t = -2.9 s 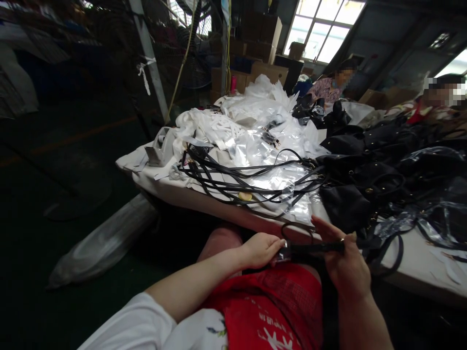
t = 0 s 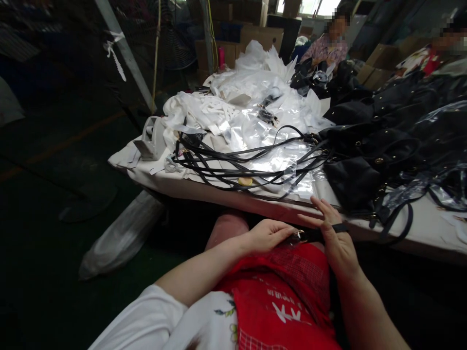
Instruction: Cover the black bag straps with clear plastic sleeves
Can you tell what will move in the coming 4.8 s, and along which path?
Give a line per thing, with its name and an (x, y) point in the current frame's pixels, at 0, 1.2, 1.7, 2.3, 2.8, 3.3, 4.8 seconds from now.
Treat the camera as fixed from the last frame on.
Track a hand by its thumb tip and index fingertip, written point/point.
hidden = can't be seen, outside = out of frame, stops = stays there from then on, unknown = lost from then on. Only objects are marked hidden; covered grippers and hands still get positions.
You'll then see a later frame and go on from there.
black strap with gold buckle: (336, 228) (317, 206) (304, 223) (311, 236) (318, 237) (320, 234) (283, 174)
clear plastic sleeve: (296, 237) (275, 229) (273, 237) (280, 244) (285, 244) (279, 244) (257, 204)
left hand: (297, 230)/(300, 238) (288, 243)/(282, 243) (286, 254)/(279, 252) (287, 261)/(287, 246) (283, 240)/(287, 246) (284, 237)/(285, 236) (263, 195)/(262, 196)
right hand: (325, 222)/(303, 211) (304, 203)/(299, 182) (303, 212)/(297, 192) (321, 224)/(308, 204) (323, 225)/(315, 206) (306, 226)/(300, 210) (266, 170)/(263, 171)

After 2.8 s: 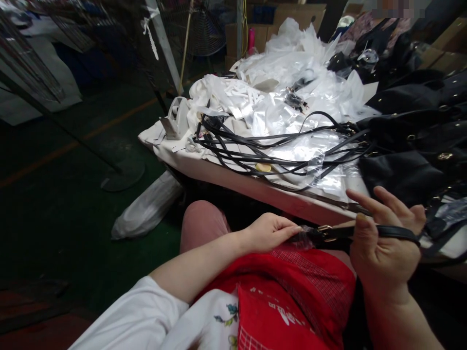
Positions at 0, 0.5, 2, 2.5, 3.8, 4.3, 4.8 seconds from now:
black strap with gold buckle: (347, 232) (351, 230) (312, 151) (305, 136) (347, 96) outside hidden
clear plastic sleeve: (301, 236) (295, 234) (276, 184) hidden (248, 194) (270, 155) (304, 125)
left hand: (301, 231)/(303, 239) (302, 227)/(302, 227) (285, 174)/(283, 177) (276, 150)/(276, 150) (300, 130)/(294, 131) (285, 71)/(284, 72) outside
right hand: (358, 218)/(349, 195) (333, 217)/(328, 199) (292, 145)/(286, 150) (286, 132)/(268, 141) unknown

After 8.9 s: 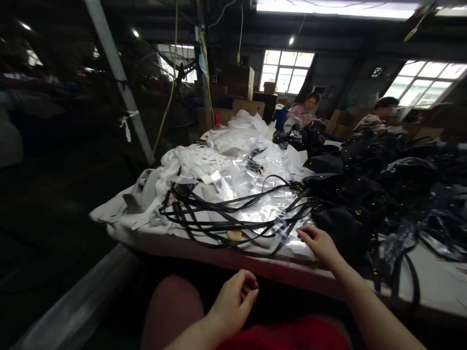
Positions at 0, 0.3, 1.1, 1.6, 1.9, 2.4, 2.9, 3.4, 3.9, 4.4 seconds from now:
clear plastic sleeve: (290, 226) (280, 229) (250, 262) (278, 294) (253, 283) (267, 273) (231, 295) (226, 285) (242, 285) (250, 300)
left hand: (254, 291)/(256, 288) (246, 294)/(247, 294) (258, 245)/(259, 258) (261, 288)/(267, 293) (267, 253)/(267, 256) (264, 287)/(262, 267) (236, 275)/(236, 285) (223, 272)/(232, 268) (251, 292)/(255, 294) (249, 289)/(251, 270)
right hand: (298, 233)/(297, 235) (283, 233)/(287, 232) outside/(244, 346) (275, 255)/(267, 258) (239, 324)/(238, 338) (276, 265)/(265, 254) (234, 259)/(233, 250) (241, 252)/(237, 260) (249, 281)/(252, 267) (257, 274)/(256, 273)

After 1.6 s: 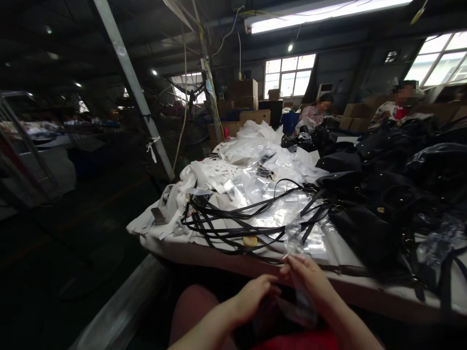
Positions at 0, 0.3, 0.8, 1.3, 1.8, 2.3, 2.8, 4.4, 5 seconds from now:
clear plastic sleeve: (296, 297) (270, 286) (282, 275) (250, 297) (244, 287) (259, 287) (268, 302) (251, 300) (258, 296)
black strap with gold buckle: hidden hidden hidden hidden hidden hidden hidden (267, 250) (287, 238)
left hand: (277, 291)/(286, 297) (279, 254)/(281, 258) (280, 289)/(278, 270) (252, 277)/(254, 288) (240, 274)/(249, 271) (268, 294)/(273, 297) (266, 290)/(267, 273) (259, 308)/(251, 312) (252, 296)/(252, 301)
right hand: (289, 256)/(282, 261) (260, 328)/(260, 343) (290, 266)/(280, 257) (250, 263)/(249, 254) (255, 255)/(254, 264) (264, 282)/(267, 269) (273, 276)/(272, 276) (257, 240)/(261, 250) (320, 216)/(315, 218)

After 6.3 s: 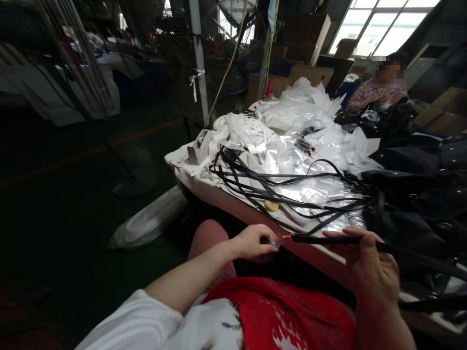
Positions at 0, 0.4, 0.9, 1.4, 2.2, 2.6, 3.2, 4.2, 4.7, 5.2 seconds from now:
clear plastic sleeve: (276, 243) (268, 255) (274, 257) (283, 243) (282, 244) (278, 246) (276, 237) (278, 225) (304, 216) (284, 245)
black strap with gold buckle: (339, 241) (331, 241) (328, 239) (322, 246) (319, 223) (329, 231) (315, 230) (292, 218) (336, 196) (349, 191)
left hand: (279, 251)/(274, 249) (278, 257)/(281, 248) (283, 249)/(285, 259) (281, 237)/(282, 248) (283, 232)/(281, 245) (282, 231)/(279, 245) (277, 228)/(272, 241) (277, 217)/(278, 230) (309, 199)/(308, 217) (347, 181)/(344, 201)
right hand: (365, 236)/(345, 232) (351, 229)/(337, 230) (344, 228)/(333, 229) (307, 233)/(296, 228) (295, 226)/(282, 220) (314, 230)/(298, 220) (332, 209)/(329, 212) (294, 216)/(285, 212) (368, 175)/(364, 177) (387, 163)/(361, 174)

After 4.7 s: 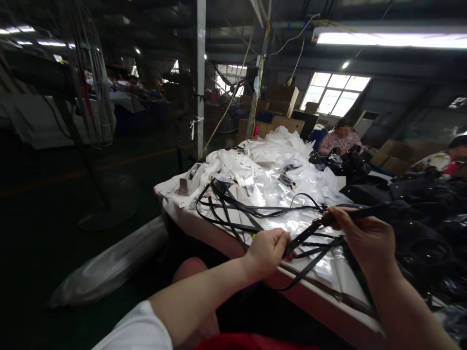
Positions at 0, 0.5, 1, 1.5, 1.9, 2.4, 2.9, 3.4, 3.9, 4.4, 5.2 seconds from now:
clear plastic sleeve: (288, 249) (272, 280) (288, 282) (274, 284) (292, 282) (300, 286) (317, 279) (342, 256) (358, 246) (349, 234) hidden
black strap with gold buckle: (312, 229) (320, 225) (322, 231) (316, 236) (322, 252) (329, 255) (334, 251) (355, 233) (374, 228) (358, 219) hidden
left hand: (291, 232)/(292, 250) (317, 216)/(319, 233) (340, 263)/(327, 251) (337, 266)/(322, 254) (322, 238)/(322, 243) (322, 243)/(326, 247) (338, 229)/(340, 232) (364, 208)/(362, 212) (372, 182)/(372, 187) (388, 154)/(389, 155) unknown
right hand: (332, 212)/(331, 213) (340, 204)/(328, 211) (333, 204)/(323, 211) (322, 213)/(313, 222) (346, 227)/(329, 230) (340, 231)/(328, 235) (345, 214)/(324, 228) (389, 167)/(372, 165) (441, 145)/(403, 154) (413, 160)/(376, 173) unknown

